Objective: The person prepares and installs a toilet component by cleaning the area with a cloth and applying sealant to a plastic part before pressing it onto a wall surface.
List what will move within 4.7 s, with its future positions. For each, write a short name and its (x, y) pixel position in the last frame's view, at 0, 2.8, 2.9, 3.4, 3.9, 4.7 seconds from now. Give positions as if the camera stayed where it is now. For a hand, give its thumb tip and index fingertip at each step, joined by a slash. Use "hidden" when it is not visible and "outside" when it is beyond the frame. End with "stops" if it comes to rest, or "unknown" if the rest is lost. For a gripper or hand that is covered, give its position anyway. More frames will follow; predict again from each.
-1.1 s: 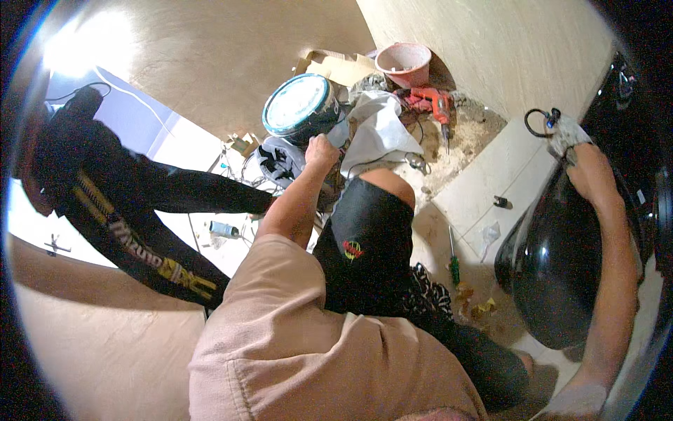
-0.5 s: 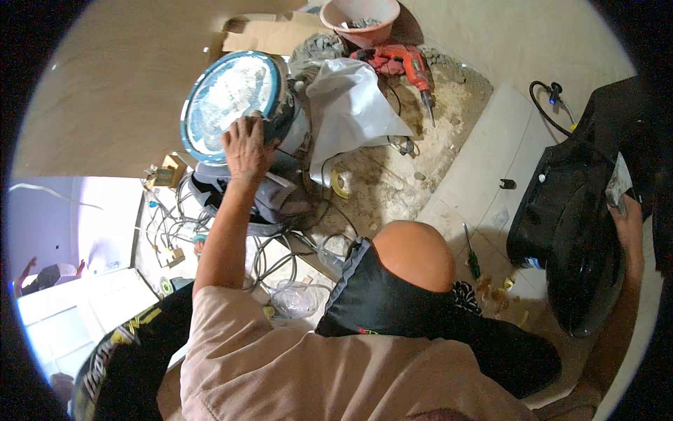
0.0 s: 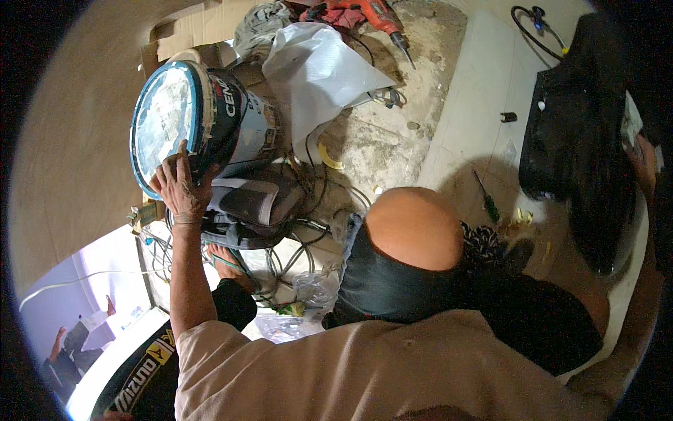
hatchet with wooden handle: (632, 128) (480, 80) (477, 79) (478, 66) (497, 68) (492, 70)
left hand: (211, 167)/(180, 142) (356, 14)/(351, 16) (358, 28)/(356, 27) outside outside outside
right hand: (628, 151)/(632, 136) (472, 86)/(487, 84) (469, 81)/(483, 81) (467, 66)/(478, 68) (477, 60)/(484, 65) (493, 58)/(484, 65)

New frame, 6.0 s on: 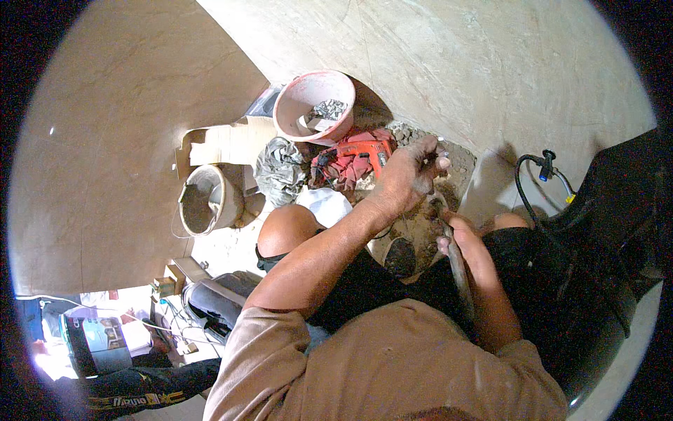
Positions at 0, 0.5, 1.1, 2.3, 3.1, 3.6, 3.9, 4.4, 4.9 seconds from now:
hatchet with wooden handle: (450, 242) (461, 230) (471, 211) hidden hidden hidden hidden hidden hidden
small wall plug with screw: (434, 154) (562, 56) hidden hidden hidden hidden hidden hidden hidden
left hand: (442, 167)/(439, 160) (566, 54)/(560, 52) unknown
right hand: (447, 211)/(440, 222) (427, 202)/(418, 207) (429, 195)/(422, 209) unknown

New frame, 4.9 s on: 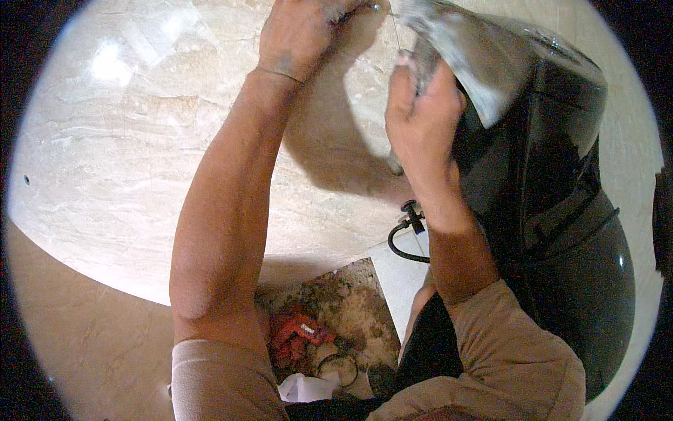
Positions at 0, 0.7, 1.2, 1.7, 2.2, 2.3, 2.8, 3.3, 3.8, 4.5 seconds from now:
hatchet with wooden handle: (428, 58) (436, 55) (466, 66) (387, 202) (371, 343) (365, 341) (359, 316) (343, 331) hidden hidden
right hand: (399, 62)/(413, 50) (398, 56)/(414, 44) (427, 74)/(435, 70) (360, 221)/(362, 210) (346, 326)/(353, 324) (348, 326)/(350, 327) (356, 309)/(360, 304) (443, 249)/(448, 242) (451, 272)/(455, 269) (421, 240)/(416, 237)

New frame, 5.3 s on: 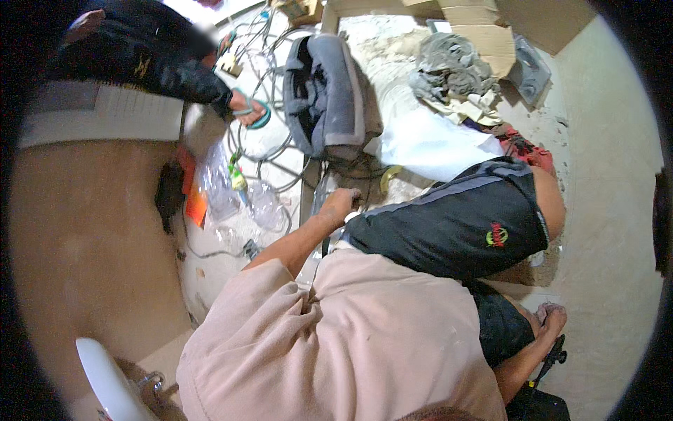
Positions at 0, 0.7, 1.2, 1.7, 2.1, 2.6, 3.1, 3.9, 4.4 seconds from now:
black plastic sprayer holder: hidden hidden hidden hidden (465, 349) (465, 349) (489, 374) (605, 331) (615, 312)
left hand: (356, 204)/(359, 198) (242, 238)/(240, 234) (263, 215)/(261, 213) unknown
right hand: (552, 304)/(552, 301) (548, 293)/(546, 294) (553, 311)/(551, 306) (553, 334)/(558, 338) (423, 350)/(427, 352) (438, 337)/(438, 339) (486, 364)/(485, 368) (598, 345)/(602, 314) (591, 316)/(591, 303)

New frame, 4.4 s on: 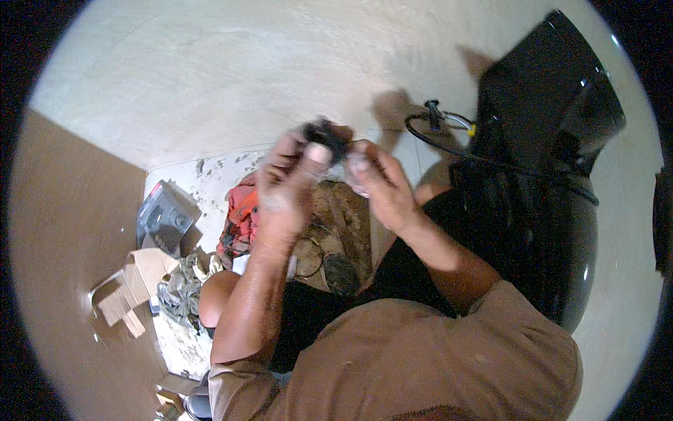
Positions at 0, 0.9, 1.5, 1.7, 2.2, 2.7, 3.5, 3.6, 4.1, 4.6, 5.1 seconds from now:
black plastic sprayer holder: (326, 141) (375, 134) (374, 138) (374, 140) (377, 138) (423, 150) (617, 188) (615, 187) (565, 275) (487, 189) (470, 173)
black bidet sprayer with hose: hidden hidden hidden hidden (601, 211) (651, 201) (624, 227) (622, 221) (606, 214) (579, 119) (553, 99)
left hand: (321, 148)/(325, 125) (376, 148)/(376, 120) (356, 138)/(382, 121) (354, 136)/(382, 122) (361, 130)/(384, 118) (402, 130)/(425, 138) (615, 156)/(621, 190) (611, 155)/(616, 188) (560, 274)/(559, 259) (474, 204)/(485, 171) (475, 175)/(476, 143)
right hand: (355, 159)/(341, 159) (586, 245)/(590, 235) (594, 209)/(592, 215) (595, 204)/(592, 208) (613, 199)/(609, 197) (652, 197)/(654, 188) (598, 243)/(599, 228) (596, 246)/(597, 230) (612, 204)/(599, 200) (560, 148)/(569, 108) (525, 130)/(528, 91)

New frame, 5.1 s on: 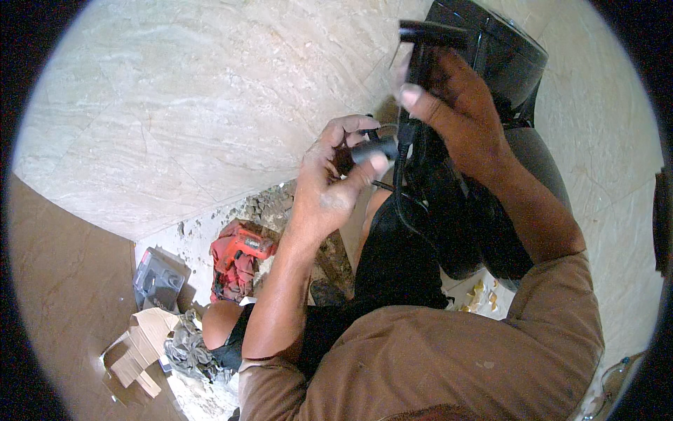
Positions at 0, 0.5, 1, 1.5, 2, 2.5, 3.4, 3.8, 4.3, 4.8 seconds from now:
black plastic sprayer holder: (372, 153) (363, 162) (362, 172) (366, 176) (367, 175) (358, 168) (364, 152) (374, 159) (283, 132) (286, 155)
black bidet sprayer with hose: (421, 65) (390, 85) (382, 89) (373, 101) (373, 95) (425, 39) (377, 89) (454, 37) (605, 174) (545, 129)
left hand: (385, 155)/(378, 131) (354, 130)/(358, 150) (352, 144)/(360, 157) (361, 153)/(372, 157) (356, 152)/(371, 153) (357, 169)/(357, 152) (361, 158)/(357, 133) (368, 166)/(366, 144) (274, 136)/(282, 126) (273, 153)/(279, 146)
right hand: (405, 101)/(400, 71) (377, 125)/(382, 84) (366, 130)/(369, 94) (369, 136)/(359, 101) (370, 123)/(365, 100) (410, 56)/(406, 42) (371, 121)/(364, 90) (436, 40)/(429, 38) (597, 173)/(599, 177) (540, 119)/(539, 124)

